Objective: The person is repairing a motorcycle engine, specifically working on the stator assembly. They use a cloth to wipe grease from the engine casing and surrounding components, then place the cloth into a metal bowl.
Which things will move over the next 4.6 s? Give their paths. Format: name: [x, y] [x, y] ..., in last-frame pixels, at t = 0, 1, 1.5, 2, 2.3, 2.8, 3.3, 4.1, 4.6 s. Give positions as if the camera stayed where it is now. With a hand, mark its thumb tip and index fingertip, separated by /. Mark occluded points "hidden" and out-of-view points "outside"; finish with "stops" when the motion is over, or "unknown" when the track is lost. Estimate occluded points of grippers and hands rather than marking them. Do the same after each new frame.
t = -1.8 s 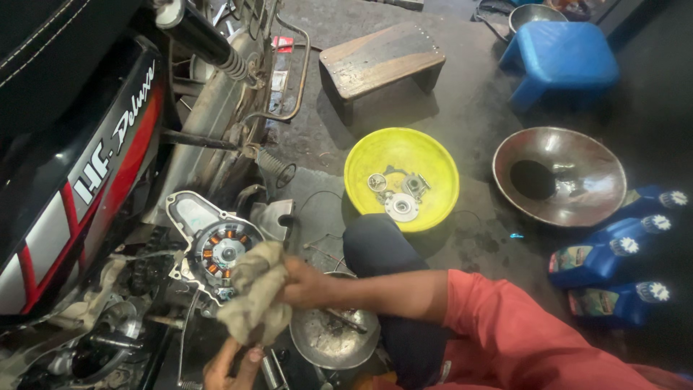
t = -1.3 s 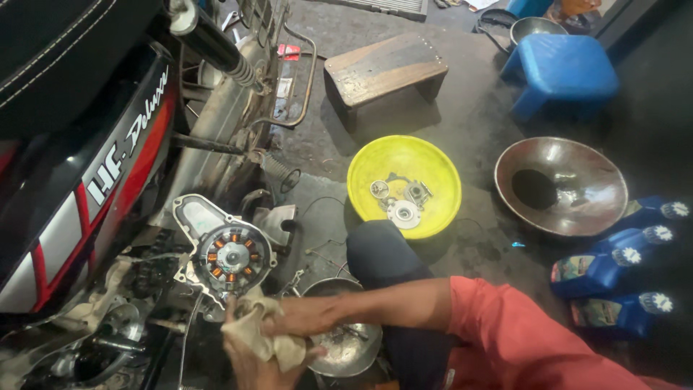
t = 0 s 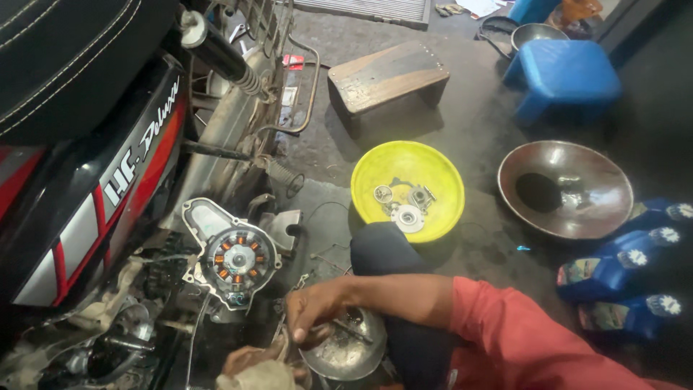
greasy beige cloth: [260, 377] [270, 378] [302, 373] [251, 342] [245, 333] [232, 321] [233, 323] [242, 330] [242, 331]
left hand: [230, 373]/[259, 339] [314, 373]/[308, 355] [320, 364]/[298, 326] [279, 335]/[253, 306] [242, 329]/[208, 317] [185, 335]/[153, 338] [226, 330]/[191, 325] [243, 327]/[209, 321] [247, 326]/[214, 321]
right hand: [300, 342]/[310, 348] [303, 375]/[307, 374] [311, 373]/[314, 375] [268, 327]/[268, 330] [271, 330]/[257, 311] [267, 301]/[261, 299] [275, 312]/[249, 290] [278, 307]/[257, 313] [279, 310]/[247, 301]

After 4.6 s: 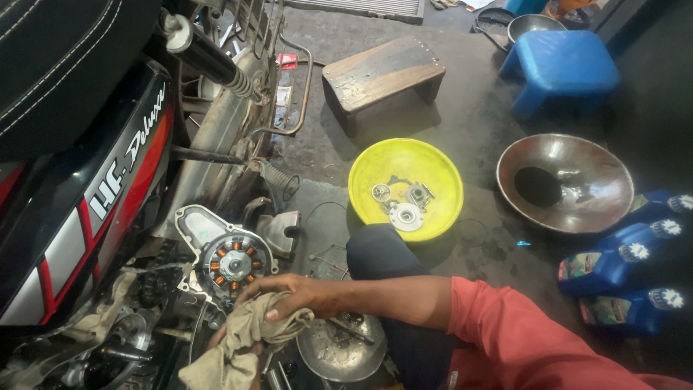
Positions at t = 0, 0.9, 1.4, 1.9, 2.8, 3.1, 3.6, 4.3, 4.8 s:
greasy beige cloth: [240, 338] [240, 349] [259, 341] [273, 327] [281, 340] stops
left hand: [246, 332]/[213, 327] [271, 335]/[238, 322] [277, 354]/[245, 332] [288, 349]/[246, 316] [278, 346]/[250, 315] stops
right hand: [275, 317]/[243, 308] [282, 350]/[242, 333] [285, 342]/[264, 336] [265, 316]/[257, 326] [270, 331]/[256, 337] stops

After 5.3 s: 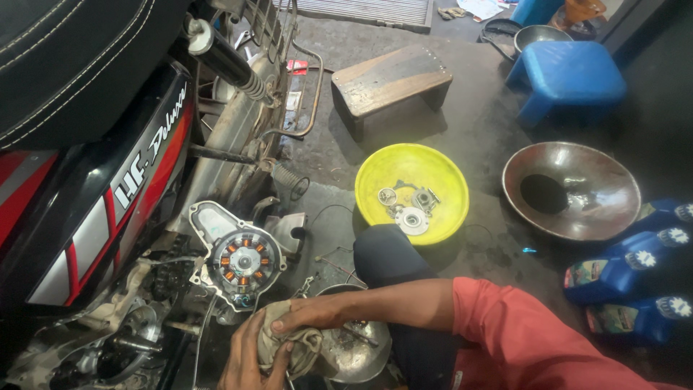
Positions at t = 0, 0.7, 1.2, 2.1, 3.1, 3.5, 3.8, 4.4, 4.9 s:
greasy beige cloth: [288, 338] [288, 338] [287, 337] [287, 337] [290, 347] [281, 365] [278, 361] [285, 359] [292, 353]
left hand: [287, 344]/[261, 310] [285, 343]/[259, 310] [286, 343]/[258, 311] [285, 343]/[258, 310] [294, 360]/[275, 320] [254, 349]/[261, 327] [266, 365]/[258, 336] [289, 377]/[257, 342] [286, 374]/[268, 334]
right hand: [278, 326]/[265, 335] [277, 327]/[265, 335] [275, 327]/[264, 336] [271, 324]/[261, 337] [282, 315]/[245, 309] [386, 247]/[374, 234] [409, 313]/[403, 310] [408, 299]/[402, 296] [406, 297]/[400, 295]

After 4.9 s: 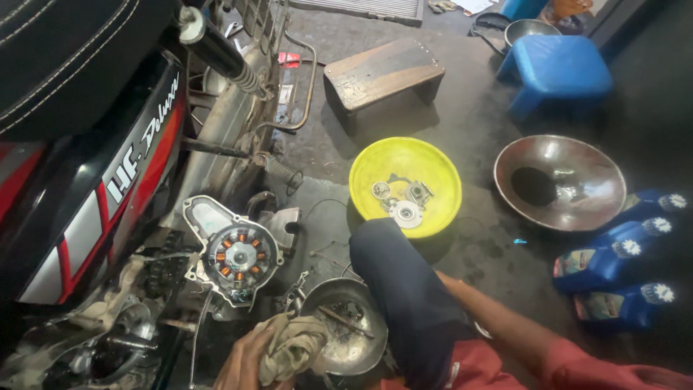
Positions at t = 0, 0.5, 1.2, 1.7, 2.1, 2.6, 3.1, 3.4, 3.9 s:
greasy beige cloth: [291, 346] [300, 342] [305, 340] [309, 341] [310, 340] [312, 337] [311, 339] [305, 337] [248, 340]
left hand: [286, 366]/[267, 327] [293, 351]/[277, 323] [304, 355]/[283, 323] [306, 353]/[287, 323] [310, 354]/[290, 323] [314, 351]/[293, 317] [311, 358]/[290, 322] [306, 353]/[284, 320] [242, 340]/[236, 319]
right hand: [402, 289]/[395, 287] [400, 291]/[394, 289] [403, 287]/[397, 283] [406, 291]/[400, 287] [400, 294]/[393, 290] [400, 295]/[393, 290] [403, 291]/[395, 287] [407, 275]/[402, 268] [338, 281]/[321, 256]

